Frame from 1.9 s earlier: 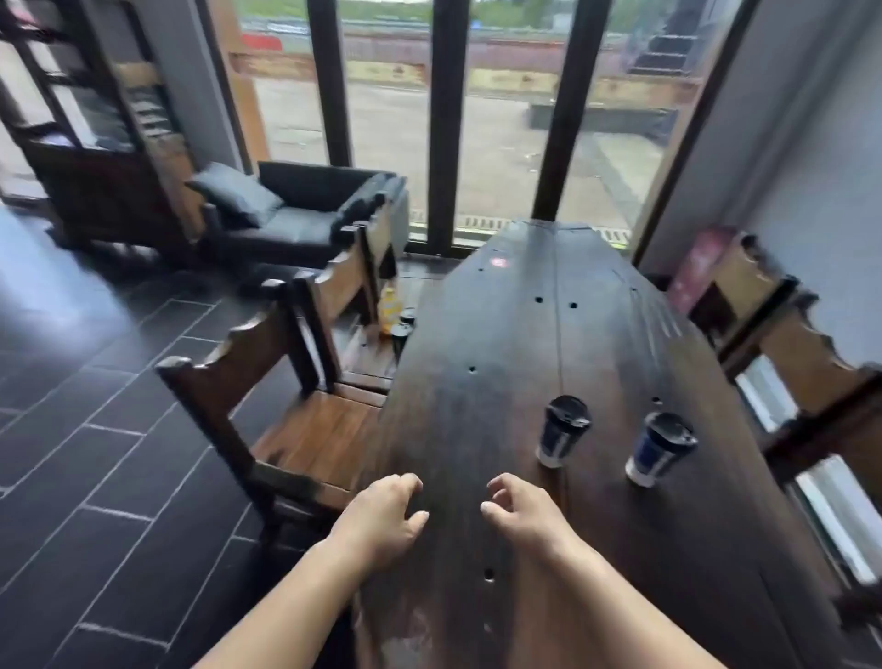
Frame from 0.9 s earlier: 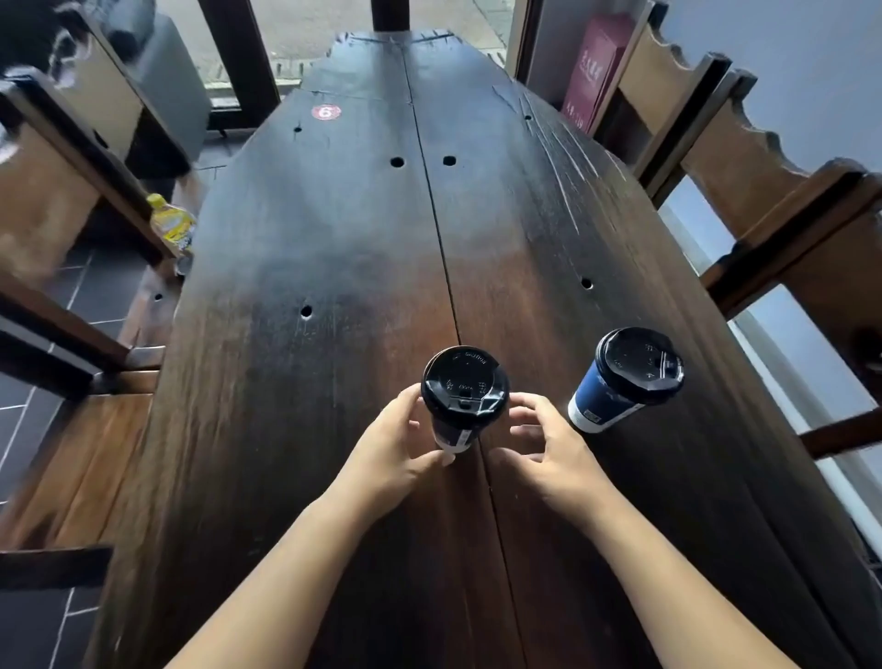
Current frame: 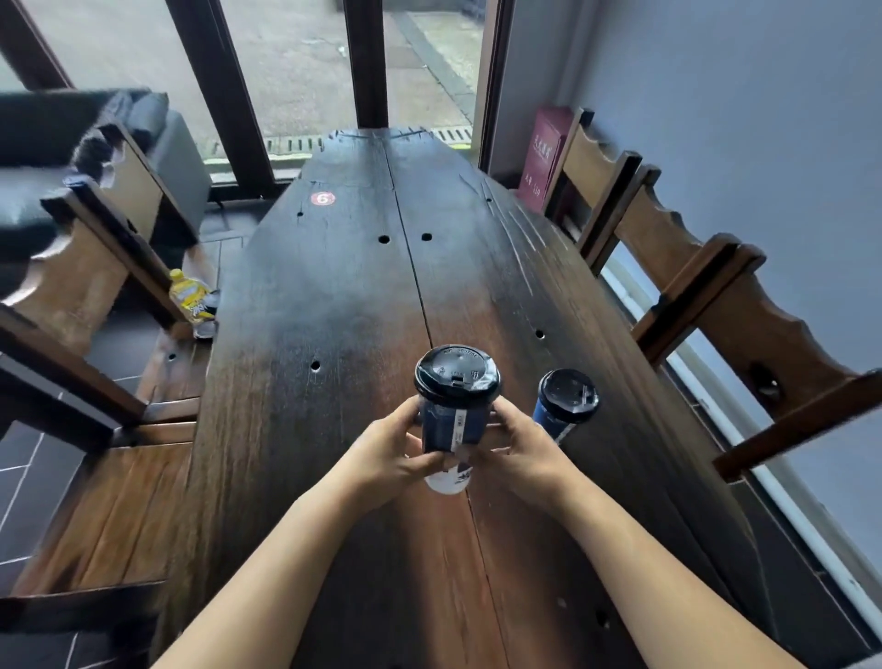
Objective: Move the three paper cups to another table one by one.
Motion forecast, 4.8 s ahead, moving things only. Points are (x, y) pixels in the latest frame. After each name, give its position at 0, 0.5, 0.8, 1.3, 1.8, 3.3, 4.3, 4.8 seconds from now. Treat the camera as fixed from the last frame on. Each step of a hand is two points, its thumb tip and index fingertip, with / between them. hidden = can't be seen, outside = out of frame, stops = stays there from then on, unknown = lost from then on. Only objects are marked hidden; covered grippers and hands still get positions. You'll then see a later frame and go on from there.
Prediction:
blue paper cup with black lid: (453, 418) (479, 560) outside hidden hidden hidden hidden hidden
left hand: (456, 459)/(450, 407) (483, 610)/(458, 483) outside unknown
right hand: (450, 450)/(459, 408) (480, 609)/(472, 491) outside unknown

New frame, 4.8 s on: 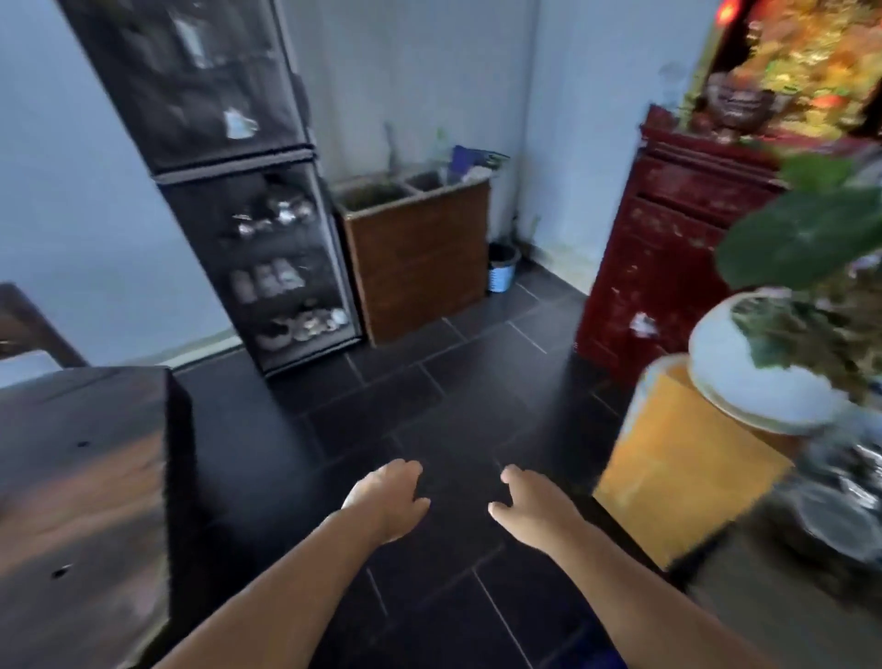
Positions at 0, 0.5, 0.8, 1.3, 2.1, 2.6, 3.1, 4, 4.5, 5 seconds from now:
left hand: (428, 495)/(415, 472) (161, 414)/(138, 408) (73, 392)/(44, 394) (9, 397)/outside outside outside outside outside unknown
right hand: (493, 501)/(505, 481) (211, 387)/(228, 364) (125, 357)/(131, 340) (55, 363)/(44, 358) outside outside outside unknown

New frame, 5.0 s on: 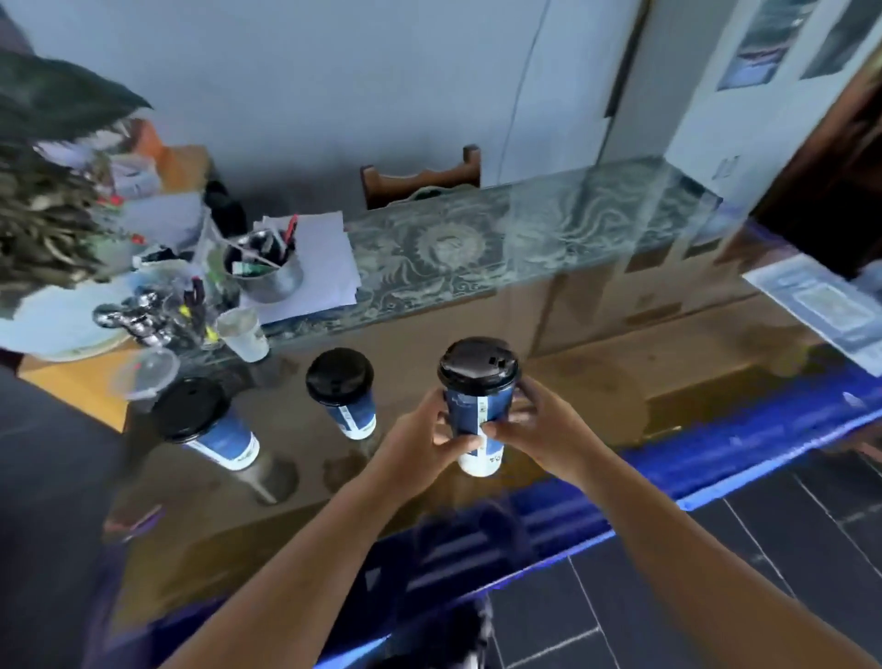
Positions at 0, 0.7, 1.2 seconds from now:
blue paper cup with black lid: (478, 407) (462, 351) (468, 360)
left hand: (476, 437)/(459, 395) (467, 380)/(440, 350) (472, 390)/(447, 356)
right hand: (479, 430)/(484, 389) (472, 376)/(468, 338) (479, 387)/(475, 348)

